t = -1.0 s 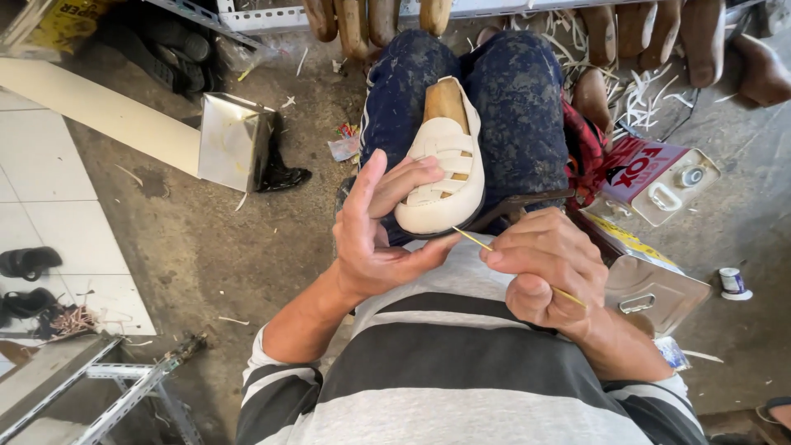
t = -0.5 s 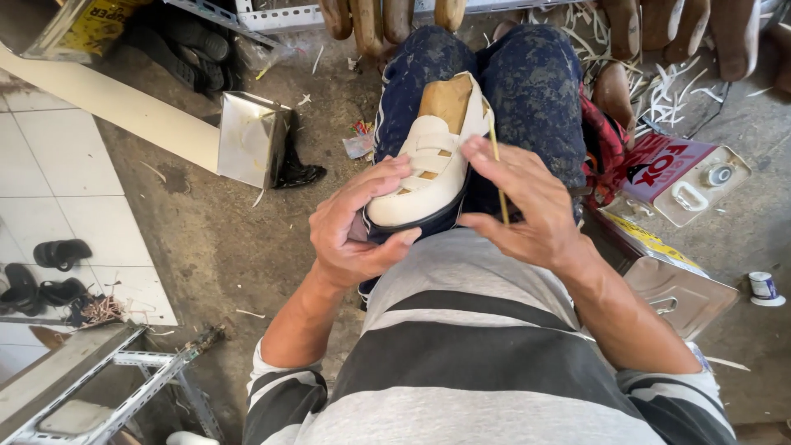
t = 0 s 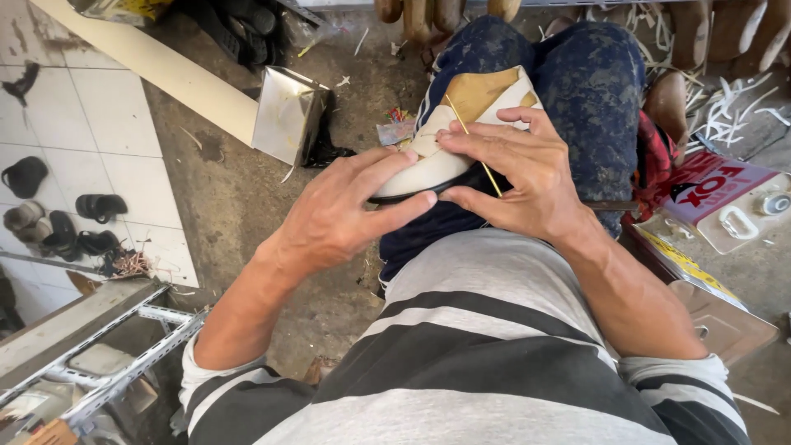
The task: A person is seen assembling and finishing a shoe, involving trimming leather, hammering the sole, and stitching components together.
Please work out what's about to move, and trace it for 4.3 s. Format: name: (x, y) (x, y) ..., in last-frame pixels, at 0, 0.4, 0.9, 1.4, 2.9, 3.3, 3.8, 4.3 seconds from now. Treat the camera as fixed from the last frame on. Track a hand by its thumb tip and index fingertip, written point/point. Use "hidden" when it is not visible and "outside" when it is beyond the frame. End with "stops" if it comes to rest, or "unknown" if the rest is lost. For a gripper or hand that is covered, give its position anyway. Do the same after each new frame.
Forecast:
thin yellow glue stick: (473, 146) (476, 141) (458, 206) (507, 184) (610, 91) (569, 137) (583, 128) (590, 122)
left hand: (405, 208)/(430, 195) (394, 197)/(428, 191) (396, 204)/(425, 196) (387, 198)/(419, 194) (370, 183)/(406, 191) (372, 191)/(400, 195) (366, 187)/(400, 197) (365, 190)/(393, 200)
right hand: (441, 187)/(449, 146) (449, 183)/(448, 135) (455, 210)/(435, 204) (504, 180)/(482, 177) (595, 114)/(584, 85) (570, 135)/(549, 129) (590, 114)/(563, 123) (601, 111)/(571, 119)

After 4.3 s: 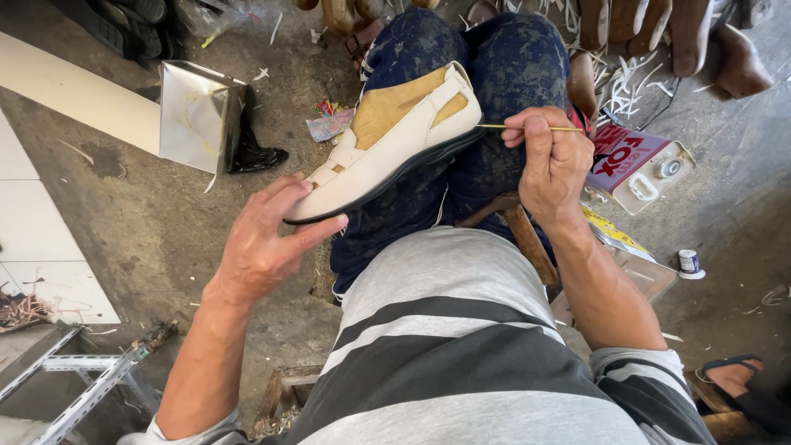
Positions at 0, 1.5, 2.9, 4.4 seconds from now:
cream shoe with black sole on a wooden last: (387, 146) (429, 152) (454, 110) (450, 123)
red-handled scissors: hidden outside outside (606, 163)
left hand: (308, 215)/(341, 223) (427, 212)/(381, 149) (463, 158)/(528, 65) (480, 160)/(497, 50)
right hand: (539, 118)/(509, 124) outside outside (560, 146)/(539, 127)

